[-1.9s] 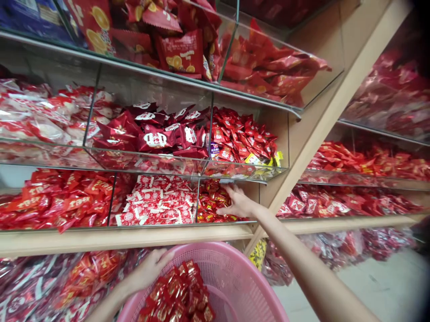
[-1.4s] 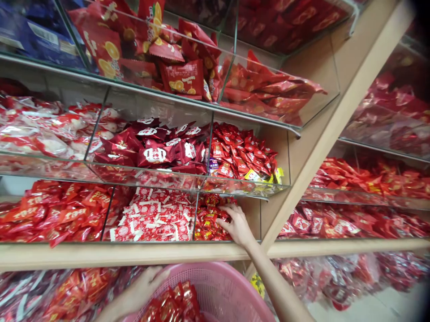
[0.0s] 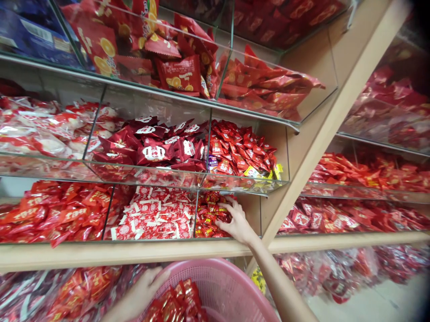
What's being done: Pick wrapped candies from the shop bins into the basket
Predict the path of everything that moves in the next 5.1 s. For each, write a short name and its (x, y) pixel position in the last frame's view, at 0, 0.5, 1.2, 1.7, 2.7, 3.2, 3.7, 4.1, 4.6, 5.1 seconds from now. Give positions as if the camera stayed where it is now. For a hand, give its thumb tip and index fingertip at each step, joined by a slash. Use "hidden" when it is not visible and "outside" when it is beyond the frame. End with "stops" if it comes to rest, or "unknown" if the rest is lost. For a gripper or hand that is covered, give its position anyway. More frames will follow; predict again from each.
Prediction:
pink plastic basket: (205, 300) (204, 302) (200, 315) (200, 316) outside outside outside outside outside outside
handful of red-and-gold wrapped candies: hidden hidden hidden (232, 222) (236, 226) (216, 302) (210, 293) (210, 291) (211, 293) (215, 301)
right hand: (218, 222)/(218, 206) (227, 220)/(224, 213) (224, 222)/(220, 210) (226, 226)/(226, 218) (231, 232)/(227, 221) (218, 312)/(216, 302) (212, 301)/(215, 304) (211, 297)/(210, 309) (220, 295)/(217, 303) (217, 291)/(216, 296)

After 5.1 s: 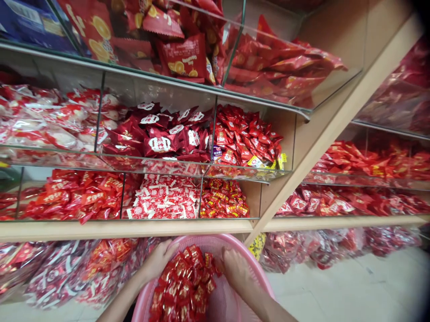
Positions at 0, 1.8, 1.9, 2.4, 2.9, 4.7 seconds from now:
pink plastic basket: (204, 288) (205, 271) (205, 271) (205, 270) (205, 271) (204, 288)
right hand: (218, 258)/(217, 261) (223, 201)/(230, 198) (226, 202)/(232, 200) (235, 214)/(232, 209) (228, 213)/(230, 209) unknown

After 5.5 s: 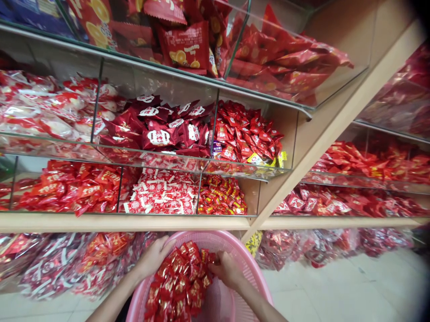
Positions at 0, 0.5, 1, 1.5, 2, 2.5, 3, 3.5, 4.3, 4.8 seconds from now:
pink plastic basket: (200, 285) (200, 286) (200, 288) (200, 290) (200, 287) (201, 280) (202, 276) (201, 275) stops
handful of red-and-gold wrapped candies: (213, 260) (221, 264) (222, 266) (222, 268) (225, 275) hidden hidden hidden hidden hidden
right hand: (213, 264)/(214, 269) (222, 265)/(223, 270) unknown

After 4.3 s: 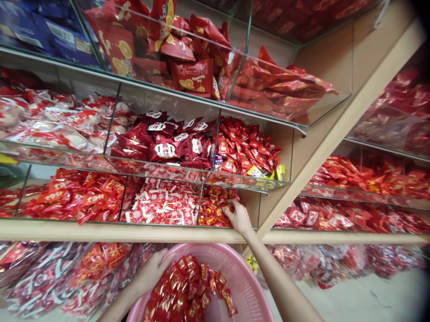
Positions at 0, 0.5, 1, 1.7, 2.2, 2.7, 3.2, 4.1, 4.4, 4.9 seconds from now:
pink plastic basket: (200, 292) (200, 289) (202, 283) (205, 276) (207, 276) (205, 273) (204, 272) (203, 276) (203, 280) (201, 295)
handful of red-and-gold wrapped candies: hidden hidden hidden hidden hidden hidden hidden (218, 197) (225, 195) (234, 202)
right hand: (224, 208)/(225, 202) (224, 210)/(223, 204) (224, 214)/(223, 205) (210, 209)/(211, 199) (214, 207)/(214, 198) (216, 196)/(218, 188) (209, 196)/(216, 193) (214, 199)/(218, 191) (219, 194)/(221, 190) (227, 200)/(228, 195)

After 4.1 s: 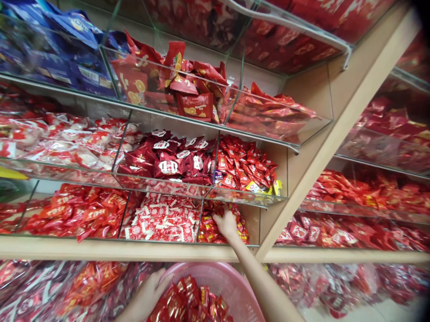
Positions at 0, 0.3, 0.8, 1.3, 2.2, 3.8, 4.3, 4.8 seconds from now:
pink plastic basket: (204, 301) (203, 306) outside outside outside outside outside (204, 319)
handful of red-and-gold wrapped candies: (219, 211) (226, 210) (236, 218) (217, 297) (215, 298) hidden hidden hidden
right hand: (215, 213)/(219, 206) (220, 209)/(222, 204) (228, 216)/(229, 210) (220, 298)/(213, 289) (216, 299)/(214, 289) unknown

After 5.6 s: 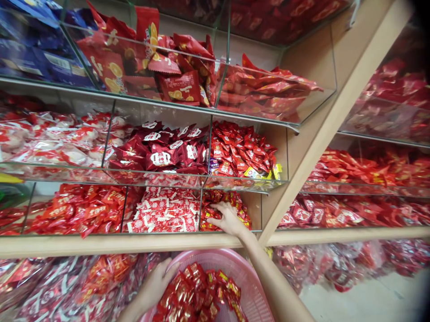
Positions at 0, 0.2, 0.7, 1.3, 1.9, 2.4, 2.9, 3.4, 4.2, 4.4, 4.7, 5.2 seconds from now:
pink plastic basket: (208, 293) (208, 294) (210, 290) (212, 288) (212, 290) (212, 290) (211, 290) (210, 300) (210, 317) stops
handful of red-and-gold wrapped candies: (215, 214) (214, 215) (217, 211) (219, 209) (223, 210) (221, 212) (223, 210) (222, 219) (232, 263) (228, 291) (225, 291) (224, 289)
right hand: (208, 220)/(210, 207) (206, 220)/(209, 212) (209, 215)/(209, 206) (213, 215)/(213, 207) (218, 216)/(223, 213) (216, 219)/(217, 209) (220, 217)/(219, 206) (218, 231)/(214, 215) (228, 275)/(222, 255) (231, 304)/(220, 284) (231, 310)/(217, 295) (231, 311)/(218, 295)

